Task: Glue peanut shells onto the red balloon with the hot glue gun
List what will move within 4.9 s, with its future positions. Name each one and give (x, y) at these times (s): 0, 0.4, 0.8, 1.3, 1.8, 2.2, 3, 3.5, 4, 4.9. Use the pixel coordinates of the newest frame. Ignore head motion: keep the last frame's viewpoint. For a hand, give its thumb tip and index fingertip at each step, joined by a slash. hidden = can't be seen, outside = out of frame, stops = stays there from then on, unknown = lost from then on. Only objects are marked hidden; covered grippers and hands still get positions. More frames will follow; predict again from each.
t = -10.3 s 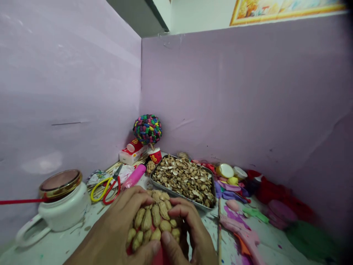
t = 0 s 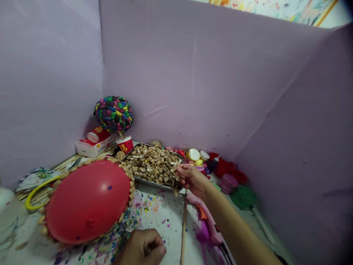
peanut shell half: (176, 193) (176, 193) (176, 193) (176, 193) (176, 193) (176, 193) (178, 185) (179, 180) (169, 182) (171, 193)
left hand: (165, 246)/(159, 258) (166, 242)/(157, 255) (166, 245)/(158, 258) (166, 246)/(158, 260) (167, 233)/(159, 247) (169, 206)/(167, 202) (168, 223)/(171, 222) (169, 209)/(168, 208) (173, 188)/(173, 190) (169, 192)/(166, 199)

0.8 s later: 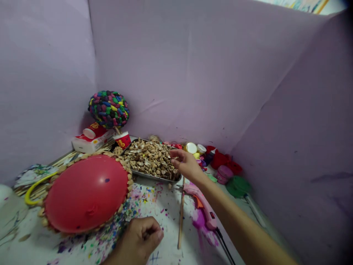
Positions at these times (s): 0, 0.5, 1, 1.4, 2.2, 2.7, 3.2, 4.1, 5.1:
peanut shell half: (170, 186) (170, 186) (170, 186) (170, 186) (173, 177) (175, 172) (165, 174) (167, 184) (167, 191)
left hand: (164, 231)/(156, 243) (163, 232)/(157, 244) (164, 221)/(157, 233) (166, 196)/(165, 193) (165, 212)/(168, 210) (166, 199)/(166, 198) (169, 179)/(169, 181) (166, 183)/(164, 190) (164, 191)/(163, 196)
right hand: (169, 160)/(168, 156) (173, 183)/(173, 184) (178, 180)/(174, 182) (177, 182)/(174, 185) (173, 187)/(174, 190) (176, 169)/(174, 171) (169, 177)/(169, 176) (171, 187)/(165, 186) (171, 195)/(168, 199)

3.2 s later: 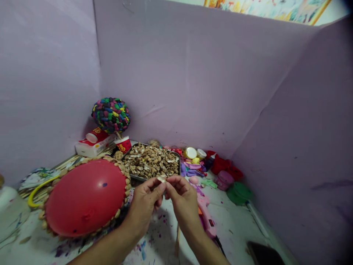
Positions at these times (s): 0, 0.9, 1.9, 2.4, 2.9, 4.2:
peanut shell half: (162, 179) (164, 189) (164, 196) hidden hidden hidden
left hand: (166, 184)/(167, 186) (163, 188)/(161, 195) (161, 196)/(160, 201) (167, 206)/(165, 211) (170, 218)/(170, 221) (173, 223)/(177, 227)
right hand: (167, 182)/(167, 181) (169, 193)/(163, 192) (168, 200)/(165, 205) (186, 181)/(185, 186) (187, 148)/(189, 162) (173, 214)/(165, 212)

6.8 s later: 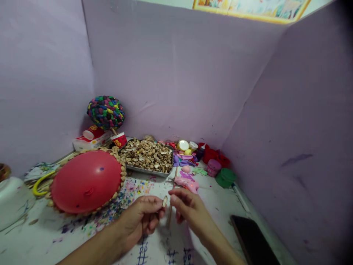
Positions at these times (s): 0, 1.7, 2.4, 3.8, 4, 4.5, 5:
pink hot glue gun: (189, 184) (189, 184) (189, 184) (189, 184) (189, 184) (191, 187) (197, 182)
peanut shell half: hidden hidden (164, 180) (163, 200) (163, 200) (172, 208) (171, 207)
left hand: (163, 203)/(162, 209) (161, 198)/(161, 212) (152, 181)/(152, 191) (160, 198)/(159, 204) (160, 196)/(158, 205) (174, 204)/(171, 210) (171, 205)/(171, 209)
right hand: (171, 194)/(169, 195) (154, 153)/(155, 150) (162, 176)/(160, 180) (158, 203)/(160, 195) (158, 202)/(160, 194) (194, 192)/(198, 197) (200, 195)/(201, 195)

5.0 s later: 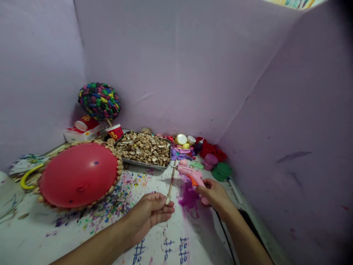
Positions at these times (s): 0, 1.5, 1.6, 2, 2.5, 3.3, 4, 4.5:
pink hot glue gun: (194, 176) (184, 173) (187, 172) (192, 169) (192, 166) (192, 165) (179, 175) (177, 178)
peanut shell half: (168, 200) (161, 225) (161, 225) (161, 225) (161, 225) (161, 225) (163, 226) (161, 206)
left hand: (169, 199)/(168, 203) (151, 178)/(147, 185) (150, 179)/(146, 187) (153, 180)/(139, 194) outside (151, 216)/(148, 227) (159, 223)/(156, 232) (157, 208)/(155, 215)
right hand: (196, 189)/(198, 189) (184, 193)/(189, 187) (186, 191)/(191, 185) (191, 188)/(196, 182) (193, 188)/(198, 181) (192, 189)/(196, 181) (173, 202)/(175, 198) (165, 205)/(171, 201)

